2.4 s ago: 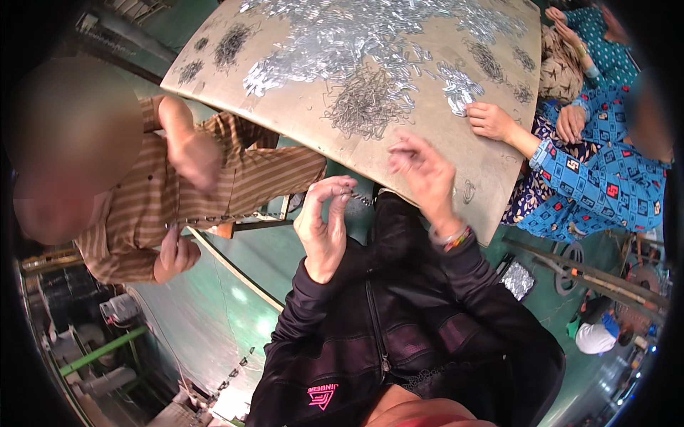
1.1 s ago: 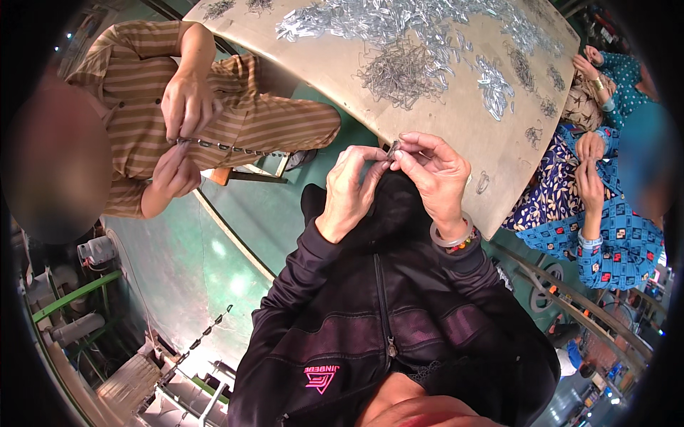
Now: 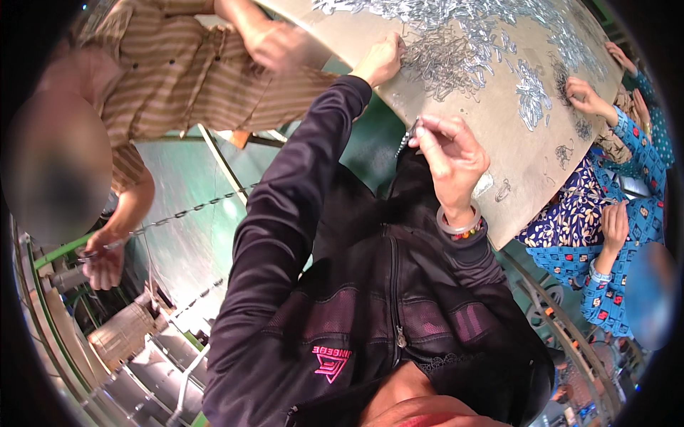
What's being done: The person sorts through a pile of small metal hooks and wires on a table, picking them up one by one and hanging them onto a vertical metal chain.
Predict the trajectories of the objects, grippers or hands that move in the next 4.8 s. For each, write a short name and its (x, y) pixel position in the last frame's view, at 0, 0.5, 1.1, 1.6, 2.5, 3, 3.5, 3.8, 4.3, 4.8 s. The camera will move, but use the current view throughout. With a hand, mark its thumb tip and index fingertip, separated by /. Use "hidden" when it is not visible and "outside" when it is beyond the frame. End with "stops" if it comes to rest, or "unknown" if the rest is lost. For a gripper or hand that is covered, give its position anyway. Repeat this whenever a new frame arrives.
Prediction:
long chain of metal hooks and links: (407, 137) (380, 127) (374, 108) (384, 145) (390, 138) (400, 148) (385, 151) (391, 145) (390, 152) (391, 121)
left hand: (401, 48)/(400, 44) (371, 49)/(371, 50) (343, 89)/(345, 76) (359, 130)/(360, 119) (391, 132)/(385, 125) (421, 83)/(416, 82) (429, 58)/(428, 56) (407, 47)/(401, 42) (390, 124)/(383, 108) (381, 118)/(379, 106)
right hand: (422, 130)/(422, 118) (404, 99)/(406, 81) (380, 110)/(385, 83) (529, 128)/(530, 125) (405, 126)/(407, 113) (410, 150)/(411, 138) (416, 120)/(420, 100) (422, 113)/(425, 92) (411, 125)/(415, 107) (400, 126)/(403, 115)

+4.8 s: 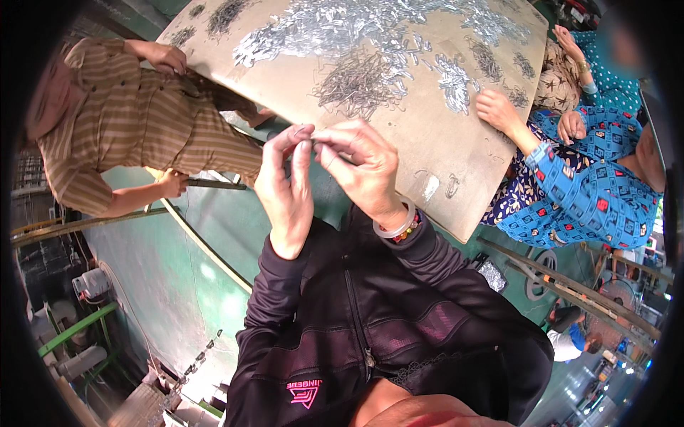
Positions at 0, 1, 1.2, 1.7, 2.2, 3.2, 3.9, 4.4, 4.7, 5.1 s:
long chain of metal hooks and links: (313, 144) (326, 155) (342, 162) (345, 162) (349, 152) (295, 152) outside outside outside hidden
left hand: (304, 145)/(300, 135) (318, 162)/(316, 154) (336, 166)/(334, 159) (325, 133)/(327, 122) (333, 108)/(329, 102) (280, 131)/(271, 122) unknown
right hand: (322, 146)/(320, 135) (409, 84)/(410, 49) (354, 144)/(357, 97) (355, 160)/(351, 147) (366, 135)/(364, 121) (330, 110)/(329, 74) (315, 134)/(306, 132) (315, 133)/(306, 130) (316, 138)/(307, 136) (296, 148)/(290, 146)

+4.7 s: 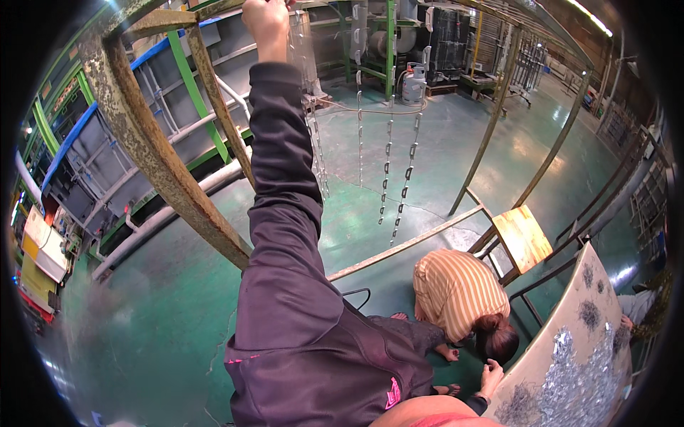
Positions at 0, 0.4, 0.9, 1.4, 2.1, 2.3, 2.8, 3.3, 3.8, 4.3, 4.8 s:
short chain of metal hooks and links: hidden hidden hidden hidden outside outside (495, 411) (498, 411) (489, 394) (487, 408) (498, 426)
left hand: outside (339, 7)/(342, 4) (464, 150)/(466, 148) (515, 386)/(516, 377) (516, 386)/(517, 386) (517, 388)/(516, 385) (501, 406)/(501, 406) (499, 410)/(501, 410) (495, 391)/(494, 392) (486, 403)/(488, 402) (498, 408)/(506, 405)
right hand: (486, 367)/(490, 360) (487, 352)/(489, 347) (511, 372)/(517, 367) outside outside outside (492, 414)/(497, 414) (492, 414)/(501, 414) outside (489, 421)/(497, 420) outside

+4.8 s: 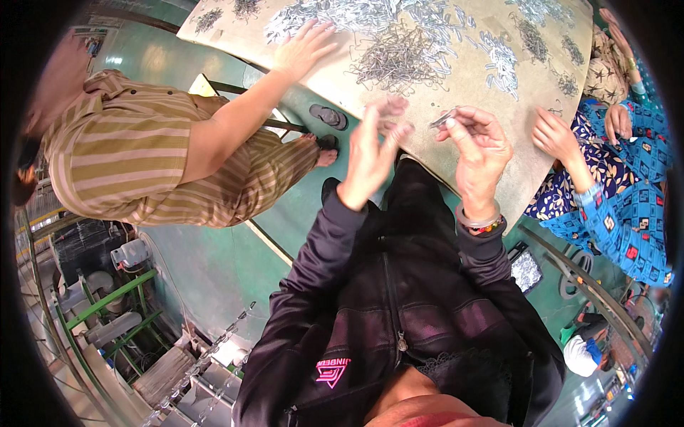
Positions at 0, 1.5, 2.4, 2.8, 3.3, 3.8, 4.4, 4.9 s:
short chain of metal hooks and links: (441, 120) (394, 137) (365, 156) (381, 152) (389, 147) (377, 162) (371, 187) (358, 181)
left hand: (409, 122)/(401, 107) (389, 134)/(388, 127) (359, 152)/(358, 146) (376, 153)/(375, 146) (378, 155)/(376, 141) (383, 84)/(380, 82) (378, 67)/(374, 67) (366, 82)/(365, 83)
right hand: (451, 123)/(457, 109) (432, 113)/(428, 100) (463, 65)/(462, 59) (427, 105)/(426, 83) (399, 144)/(398, 131) (386, 161)/(383, 148) (383, 181)/(378, 170) (367, 181)/(362, 168)

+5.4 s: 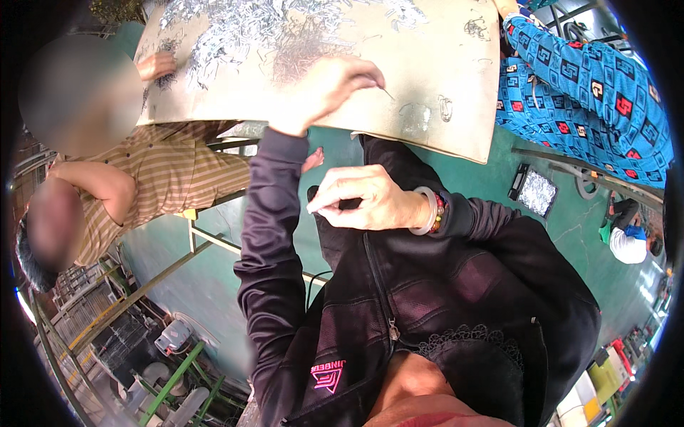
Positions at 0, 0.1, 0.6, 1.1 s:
short chain of metal hooks and links: (312, 211) (319, 216) (324, 223) (315, 202)
thin dark wire hook: (388, 94) (412, 99) (370, 108) (370, 108)
left hand: (372, 79)/(379, 76) (396, 91)/(402, 86) (364, 107)/(359, 107) (298, 90)/(293, 90)
right hand: (328, 214)/(315, 208) (334, 217)/(323, 213) (334, 219)/(323, 213) (327, 198)/(314, 195)

